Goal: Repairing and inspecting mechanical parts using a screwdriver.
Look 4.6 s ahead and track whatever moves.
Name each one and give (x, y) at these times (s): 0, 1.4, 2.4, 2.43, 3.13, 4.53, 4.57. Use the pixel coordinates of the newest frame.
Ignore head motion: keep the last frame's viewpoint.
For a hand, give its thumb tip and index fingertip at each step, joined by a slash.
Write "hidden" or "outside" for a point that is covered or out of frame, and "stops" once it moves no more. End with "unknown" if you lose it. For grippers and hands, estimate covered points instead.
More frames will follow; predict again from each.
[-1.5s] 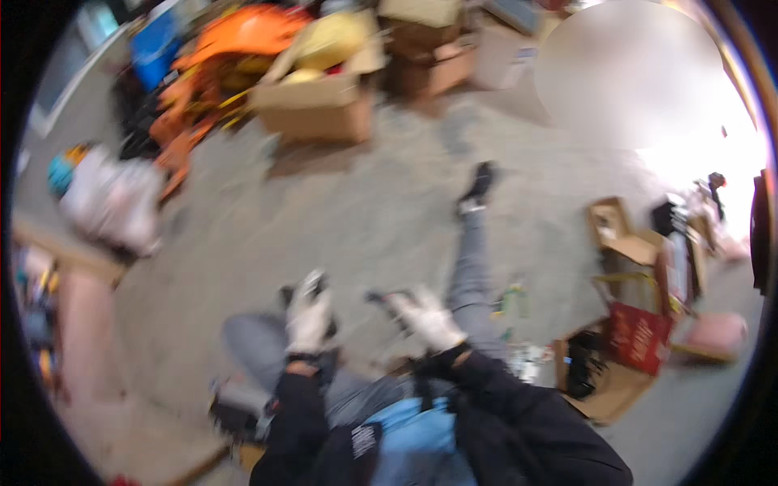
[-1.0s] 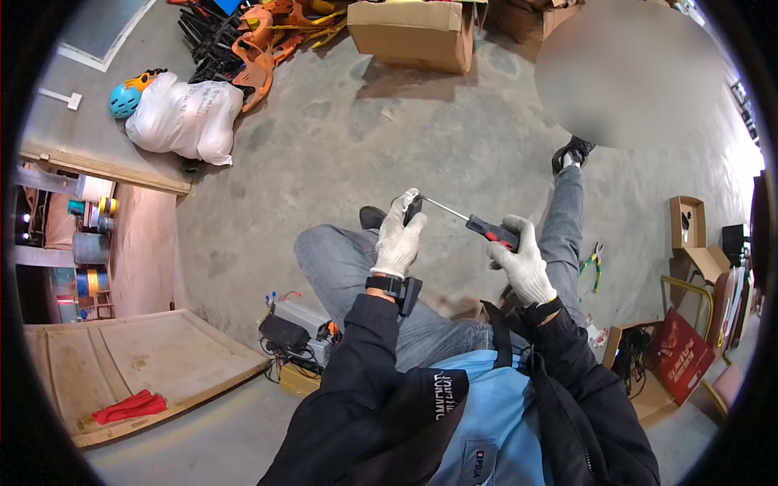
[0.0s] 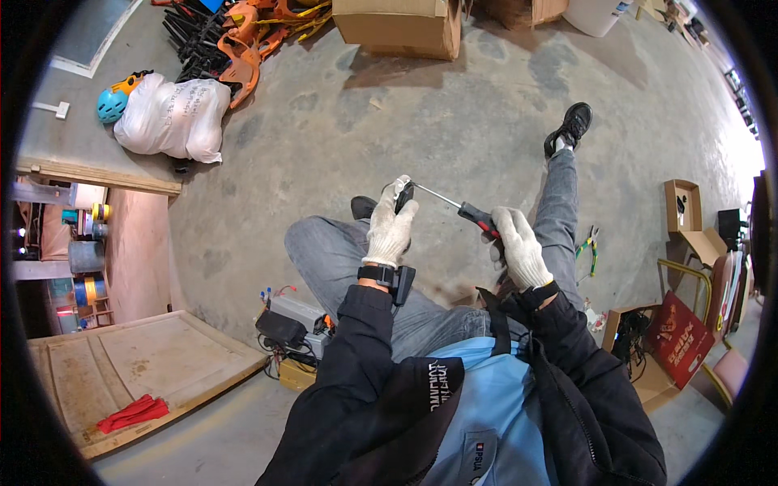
black and red screwdriver: (469, 213) (469, 213) (493, 204) (492, 202) (482, 231) (490, 204) (491, 205)
left hand: (412, 205)/(402, 181) (411, 205)/(401, 181) (397, 206)/(389, 199) (398, 205)/(391, 197) (405, 212)/(399, 193) (415, 205)/(420, 199) (416, 204)/(423, 198)
right hand: (491, 227)/(495, 217) (484, 229)/(492, 212) (506, 209)/(507, 211) (505, 206)/(506, 207) (485, 232)/(490, 232) (511, 204)/(500, 201) (512, 206)/(500, 203)

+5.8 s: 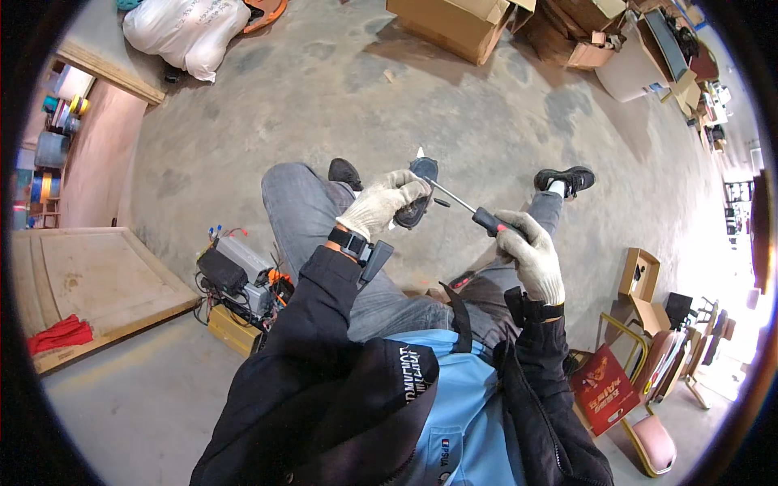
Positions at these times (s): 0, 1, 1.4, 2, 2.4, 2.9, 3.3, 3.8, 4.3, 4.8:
left hand: (424, 186)/(425, 190) (422, 201)/(425, 198) (421, 203)/(425, 199) (420, 203)/(426, 190) (418, 190)/(415, 165) stops
right hand: (504, 233)/(498, 218) (505, 250)/(503, 230) (505, 252)/(504, 232) (505, 255)/(504, 233) (507, 245)/(509, 223) (491, 234)/(494, 214) stops

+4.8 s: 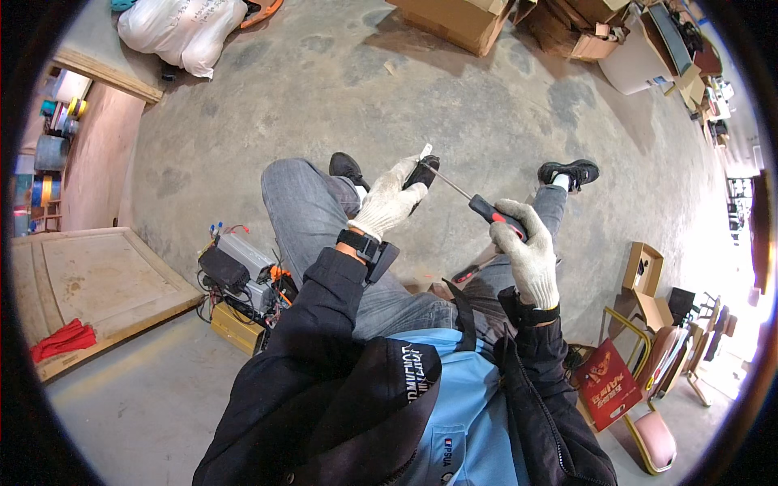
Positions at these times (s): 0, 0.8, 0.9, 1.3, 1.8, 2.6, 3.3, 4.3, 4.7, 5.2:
black and red screwdriver: (480, 205) (475, 205) (476, 204) (466, 203) (466, 204) (460, 205) (465, 204) stops
black plastic part with metal bracket: (423, 174) (418, 172) (419, 171) (411, 167) stops
left hand: (421, 189)/(418, 156) (418, 188)/(414, 157) (419, 187)/(416, 155) (409, 181)/(406, 149) (407, 181)/(404, 150) stops
right hand: (495, 228)/(500, 207) (491, 231)/(502, 205) (492, 229)/(504, 205) (487, 223)/(496, 208) (488, 217)/(498, 205) (477, 219)/(484, 213) (489, 211)/(490, 205) stops

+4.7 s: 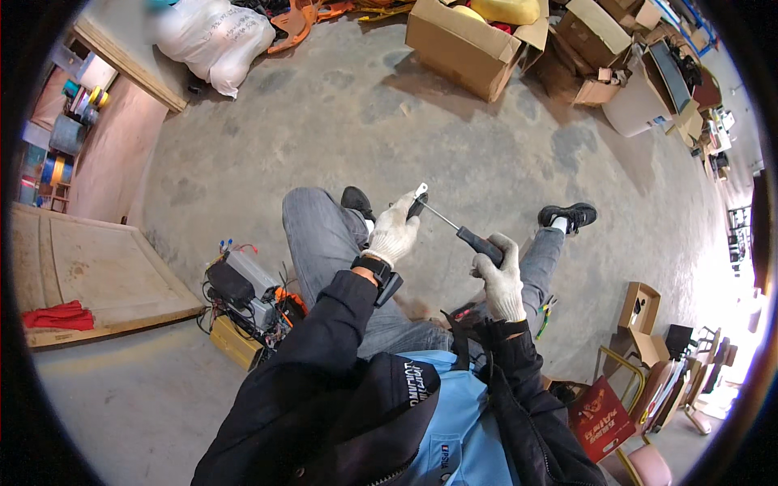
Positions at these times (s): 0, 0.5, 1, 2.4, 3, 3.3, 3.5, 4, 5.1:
black and red screwdriver: (468, 237) (465, 236) (466, 240) (466, 239) (478, 238) (491, 239) (500, 242) (504, 241) (468, 227)
black plastic part with metal bracket: (416, 207) (416, 207) hidden (417, 209) (410, 206) (440, 231) (451, 243) (463, 248) (404, 193)
right hand: (484, 253)/(494, 239) (486, 249)/(489, 242) (483, 253)/(486, 247) (485, 251)/(487, 244) (499, 246)/(493, 245) (479, 258)/(480, 248) (476, 248)/(480, 243) (483, 247)/(486, 242) (463, 225)/(462, 234)

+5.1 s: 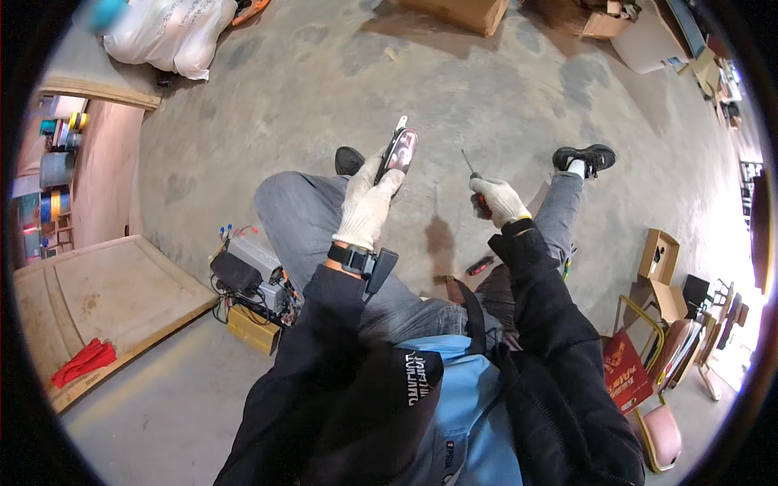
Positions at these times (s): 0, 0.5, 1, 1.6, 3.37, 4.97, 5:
black and red screwdriver: (477, 182) (455, 207) (453, 207) (484, 186) (489, 235) (510, 212) (508, 212)
black plastic part with metal bracket: (397, 156) (399, 164) (393, 170) (398, 156) (427, 160) stops
left hand: (399, 175)/(395, 152) (398, 183)/(393, 163) (396, 186)/(389, 169) (405, 182)/(410, 172) (425, 181)/(431, 183) (421, 189)/(419, 155) (422, 189)/(419, 156)
right hand: (471, 181)/(471, 190) (452, 212)/(453, 216) (449, 210)/(450, 214) (488, 201)/(482, 188) (497, 258)/(491, 229) (533, 232)/(534, 213) (531, 233)/(532, 213)

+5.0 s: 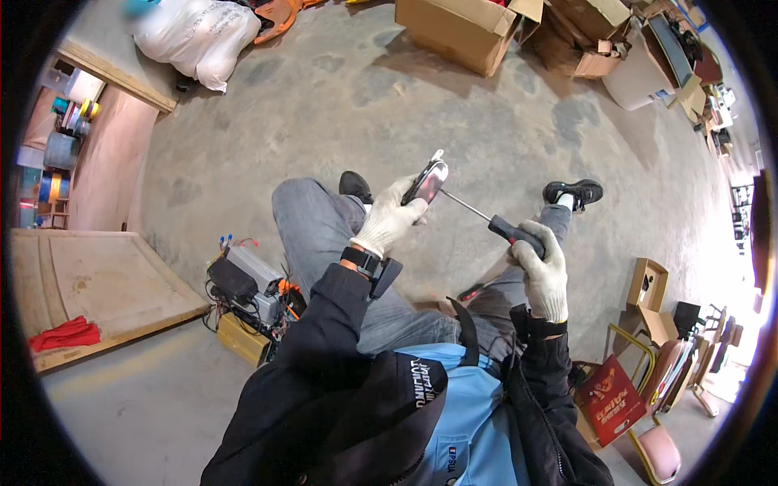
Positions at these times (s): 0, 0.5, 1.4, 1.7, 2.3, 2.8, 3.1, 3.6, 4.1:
black and red screwdriver: (500, 226) (488, 221) (481, 220) (477, 221) (472, 222) (464, 222) (469, 223) (469, 220) (474, 217)
left hand: (424, 205)/(422, 178) (424, 202)/(420, 172) (424, 203)/(417, 172) (423, 202)/(415, 172) (418, 199)/(419, 167) (408, 201)/(408, 170) (414, 204)/(409, 175) (418, 199)/(412, 171) (416, 197)/(410, 166)
right hand: (521, 243)/(522, 228) (505, 244)/(510, 224) (497, 247)/(503, 225) (491, 249)/(502, 224) (490, 236)/(503, 223) (475, 241)/(498, 222) (485, 236)/(502, 222) (484, 239)/(497, 225) (492, 232)/(505, 217)

